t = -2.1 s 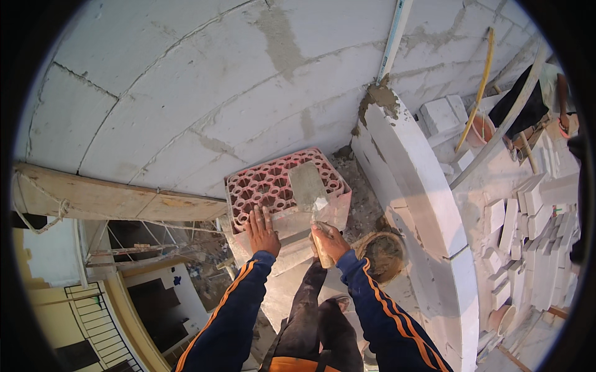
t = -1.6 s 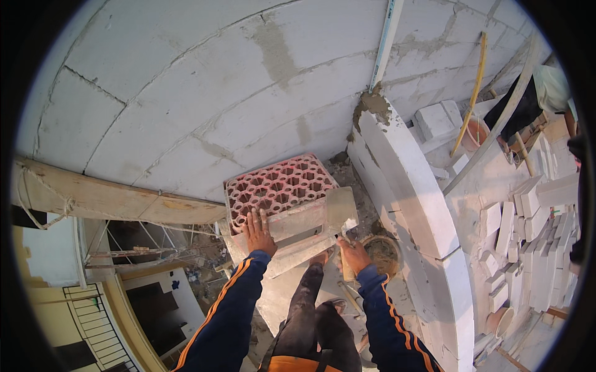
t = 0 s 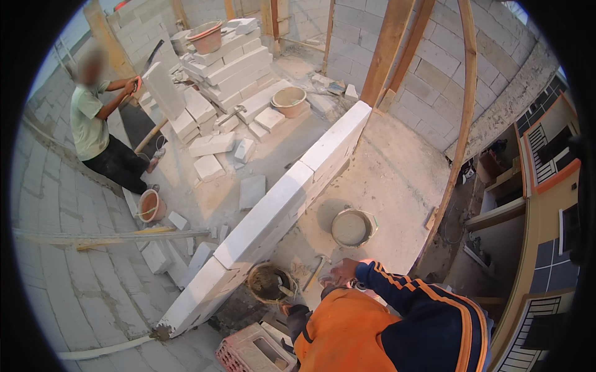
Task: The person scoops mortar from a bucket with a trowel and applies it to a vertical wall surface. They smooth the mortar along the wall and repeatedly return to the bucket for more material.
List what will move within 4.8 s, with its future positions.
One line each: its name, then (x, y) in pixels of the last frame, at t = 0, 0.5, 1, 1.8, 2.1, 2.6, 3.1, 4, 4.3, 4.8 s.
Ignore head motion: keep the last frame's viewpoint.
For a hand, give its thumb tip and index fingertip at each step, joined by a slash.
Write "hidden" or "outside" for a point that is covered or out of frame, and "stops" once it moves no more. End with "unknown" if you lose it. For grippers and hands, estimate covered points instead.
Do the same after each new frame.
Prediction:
thin white string line with nail: hidden hidden hidden hidden hidden hidden (348, 106) (354, 113) (358, 113) (364, 115)
left hand: (288, 352)/(289, 350) (238, 329)/(231, 324) (284, 284)/(277, 279) (332, 168)/(329, 164) (332, 133)/(330, 131) (347, 119)/(345, 120) (348, 108)/(345, 111) (354, 117)/(354, 119) (357, 113)/(357, 115) (357, 108)/(355, 114)
right hand: (332, 275)/(333, 277) (357, 302)/(358, 299) (388, 232)/(387, 232) (452, 121)/(447, 115) (454, 86)/(450, 82) (437, 99)/(433, 99) (385, 111)/(384, 118) (370, 104)/(367, 106) (375, 109)/(374, 110) (375, 119)/(374, 120)

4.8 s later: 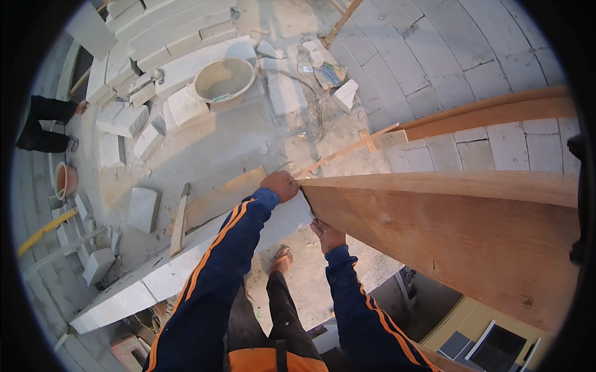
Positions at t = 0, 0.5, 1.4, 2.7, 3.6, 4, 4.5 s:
thin white string line with nail: (305, 200) (305, 204) (296, 224) (290, 215) (288, 221) hidden hidden
left hand: (297, 183)/(290, 188) (294, 193)/(296, 184) (285, 259)/(284, 247) (273, 177)/(274, 171) (257, 269)/(258, 250) (229, 306)/(226, 299) (238, 361)/(240, 359)
right hand: (320, 218)/(322, 212) (326, 207)/(323, 204) (316, 195)/(311, 187) (295, 217)/(297, 213) (298, 212)/(299, 209) (317, 249)/(316, 251) (276, 239)/(276, 243)

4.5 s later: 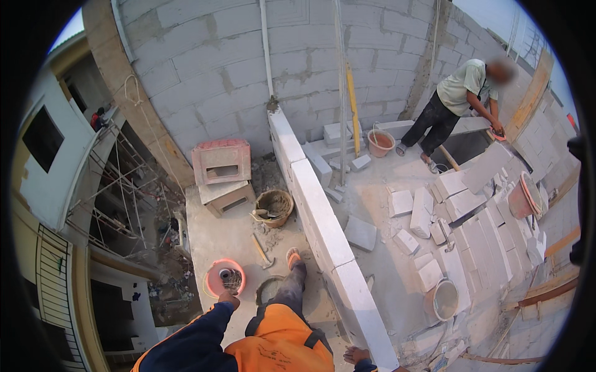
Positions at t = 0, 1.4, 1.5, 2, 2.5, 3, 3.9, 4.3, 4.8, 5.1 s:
thin white string line with nail: hidden (266, 111) (266, 111) (261, 122) (320, 223) (324, 310) (341, 320) (373, 345) (374, 371) outside
left hand: (239, 297)/(236, 297) (265, 108)/(262, 111) (264, 108)/(262, 111) (236, 69)/(237, 70) (282, 110)/(282, 109) (299, 178)/(298, 177) (312, 212)/(312, 202) (391, 320)/(392, 319) (395, 371)/(390, 363) outside
right hand: (351, 350)/(345, 349) (319, 268)/(318, 274) (320, 261)/(319, 268) (320, 220)/(313, 239) (353, 298)/(353, 300) outside outside outside outside outside

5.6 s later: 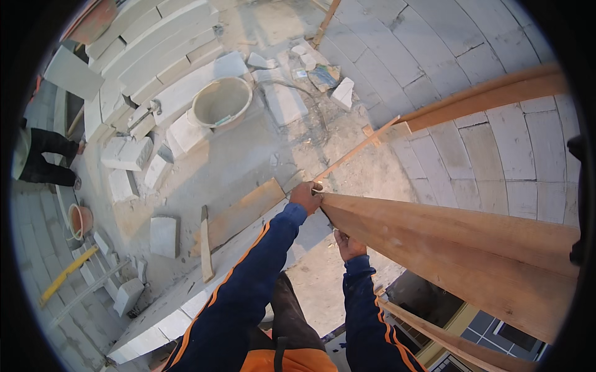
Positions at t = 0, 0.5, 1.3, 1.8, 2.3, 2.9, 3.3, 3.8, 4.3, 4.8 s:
thin white string line with nail: (326, 212) (322, 227) (329, 201) (339, 229) (318, 190) (319, 195) (334, 179) (344, 179) (359, 210) (370, 245)
left hand: (319, 193)/(320, 189) (311, 222)/(313, 219) (329, 190)/(328, 188) (327, 221)/(327, 215) (310, 192)/(311, 188) (303, 174)/(304, 169) (338, 149)/(334, 161) (366, 52)/(366, 61) (304, 179)/(298, 186) (321, 199)/(319, 189)
right hand: (353, 223)/(349, 221) (343, 232)/(341, 230) (373, 218)/(373, 209) (365, 227)/(366, 224) (370, 230)/(371, 235) (377, 235)/(377, 244) (386, 232)/(386, 238) (421, 230)/(420, 216) (424, 244)/(423, 248) (391, 284)/(387, 286)

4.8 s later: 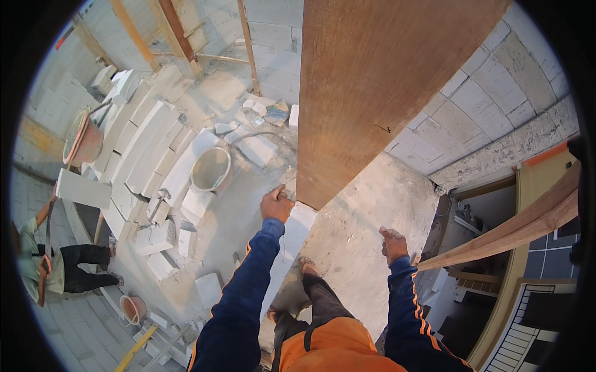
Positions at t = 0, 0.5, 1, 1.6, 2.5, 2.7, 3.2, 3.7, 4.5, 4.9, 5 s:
thin white string line with nail: (340, 206) (331, 211) (328, 215) (317, 236) (312, 241) (329, 214) (326, 213) (320, 210) (274, 279) (240, 333) (228, 351)
left hand: (286, 191)/(285, 187) (283, 194)/(285, 194) (284, 185)/(285, 182) (295, 196)/(292, 191) (326, 202)/(322, 198) (325, 203)/(322, 199) (319, 216)/(320, 212) (308, 220)/(309, 218) (229, 348)/(232, 346) outside outside
right hand: (381, 230)/(381, 235) (367, 241)/(365, 243) (366, 250)/(363, 253) (333, 269)/(330, 269) (301, 275)/(299, 272) (337, 232)/(342, 227) (333, 215)/(333, 213) (330, 212)/(330, 211) (326, 199)/(324, 203) (312, 221)/(313, 222) (296, 258)/(301, 253)

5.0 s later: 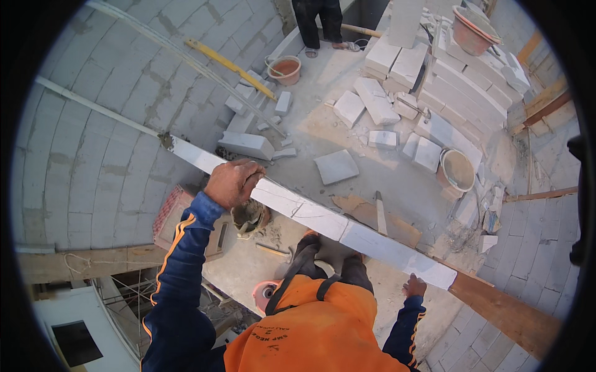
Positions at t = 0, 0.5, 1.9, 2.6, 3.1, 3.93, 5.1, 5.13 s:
thin white string line with nail: (331, 223) (184, 162) (157, 148) (215, 228) (265, 231) (229, 179) (176, 161) (175, 160)
claw hammer with wooden handle: (275, 250) (275, 250) (275, 250) (275, 250) (275, 250) hidden (165, 178) (165, 178)
left hand: (256, 178)/(259, 174) (134, 140)/(133, 138) (135, 164)/(135, 168) (116, 159)/(115, 155) (120, 144)/(113, 141) (136, 145)/(134, 147) (148, 139)/(151, 137) (148, 139)/(151, 137)
right hand: (412, 275)/(412, 277) (264, 224)/(266, 199) (184, 129)/(188, 129) (151, 208)/(152, 205) (275, 255)/(275, 262) (275, 251)/(278, 256) (152, 183)/(159, 182) (152, 182)/(159, 181)

